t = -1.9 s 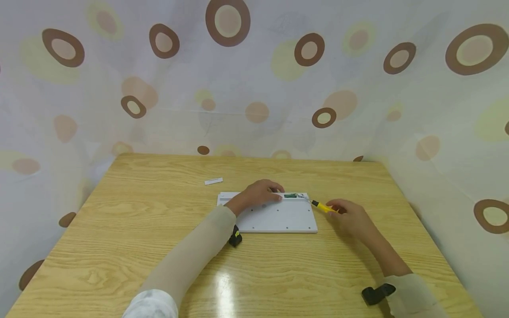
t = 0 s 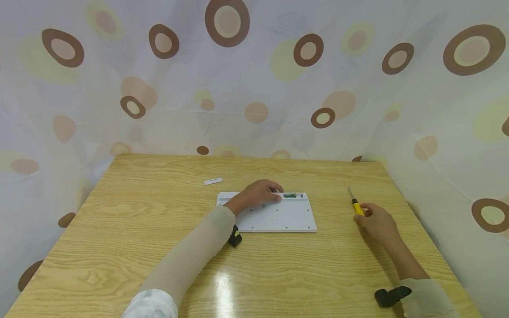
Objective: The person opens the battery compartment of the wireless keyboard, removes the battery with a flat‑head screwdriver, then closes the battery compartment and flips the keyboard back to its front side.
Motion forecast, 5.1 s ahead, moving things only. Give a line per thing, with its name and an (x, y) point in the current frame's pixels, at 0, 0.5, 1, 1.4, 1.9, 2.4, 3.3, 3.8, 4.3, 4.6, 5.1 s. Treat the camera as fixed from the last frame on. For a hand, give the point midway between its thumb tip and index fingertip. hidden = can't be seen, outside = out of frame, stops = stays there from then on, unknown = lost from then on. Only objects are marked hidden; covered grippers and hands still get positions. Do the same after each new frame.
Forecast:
left hand: (288, 193) (288, 193) (288, 193) (288, 194) (288, 193) (288, 193) (294, 194) (298, 195) (299, 195) (301, 192) (295, 189)
right hand: (359, 209) (358, 206) (339, 198) (317, 198) (306, 193) stops

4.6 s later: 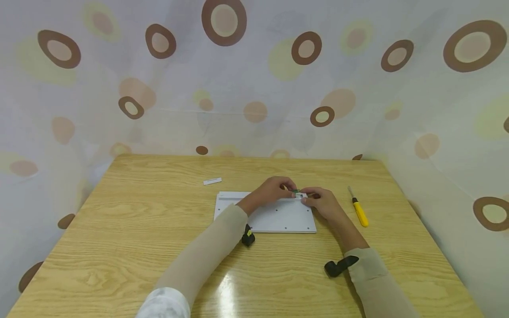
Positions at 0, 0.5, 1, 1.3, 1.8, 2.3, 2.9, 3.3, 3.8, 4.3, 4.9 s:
green battery: (294, 190) (290, 189) (287, 188) (279, 185) (266, 182) (257, 182) stops
left hand: (300, 191) (294, 189) (290, 188) (283, 186) (270, 182) (262, 182) (261, 182) (261, 182) (261, 182) (260, 178) (235, 175)

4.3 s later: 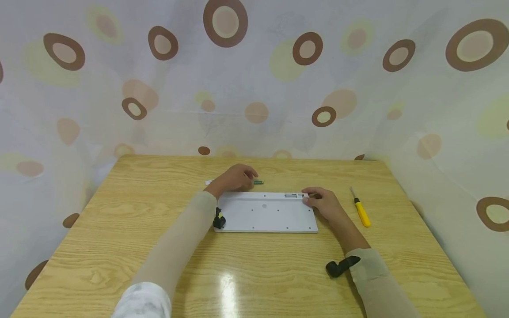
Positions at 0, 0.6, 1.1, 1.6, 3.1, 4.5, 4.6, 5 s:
white battery cover: (208, 182) (213, 181) (216, 181) (216, 181) (270, 183) (294, 195) stops
left hand: (261, 178) (237, 175) (224, 177) (225, 179) (276, 180) (299, 190) stops

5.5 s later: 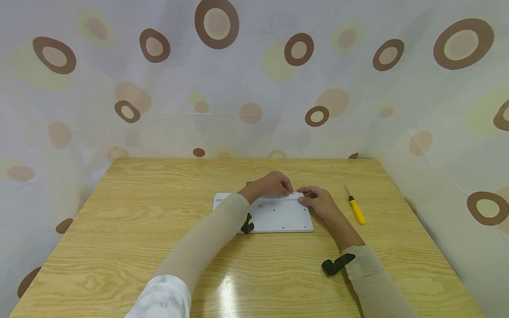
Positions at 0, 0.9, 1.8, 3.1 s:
white wireless keyboard: (262, 213) (262, 213) (263, 213) (267, 203)
left hand: (294, 192) (294, 192) (306, 194) (309, 175)
right hand: (302, 193) (302, 193) (310, 206) (317, 204)

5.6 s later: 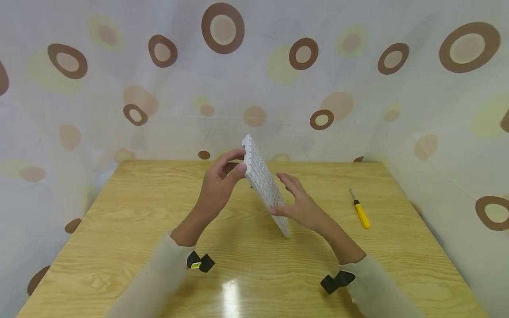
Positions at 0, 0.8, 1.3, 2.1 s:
white wireless keyboard: (266, 187) (251, 192) (258, 204) (258, 217)
left hand: (254, 159) (224, 174) (220, 200) (218, 220)
right hand: (278, 188) (270, 197) (275, 204) (271, 213)

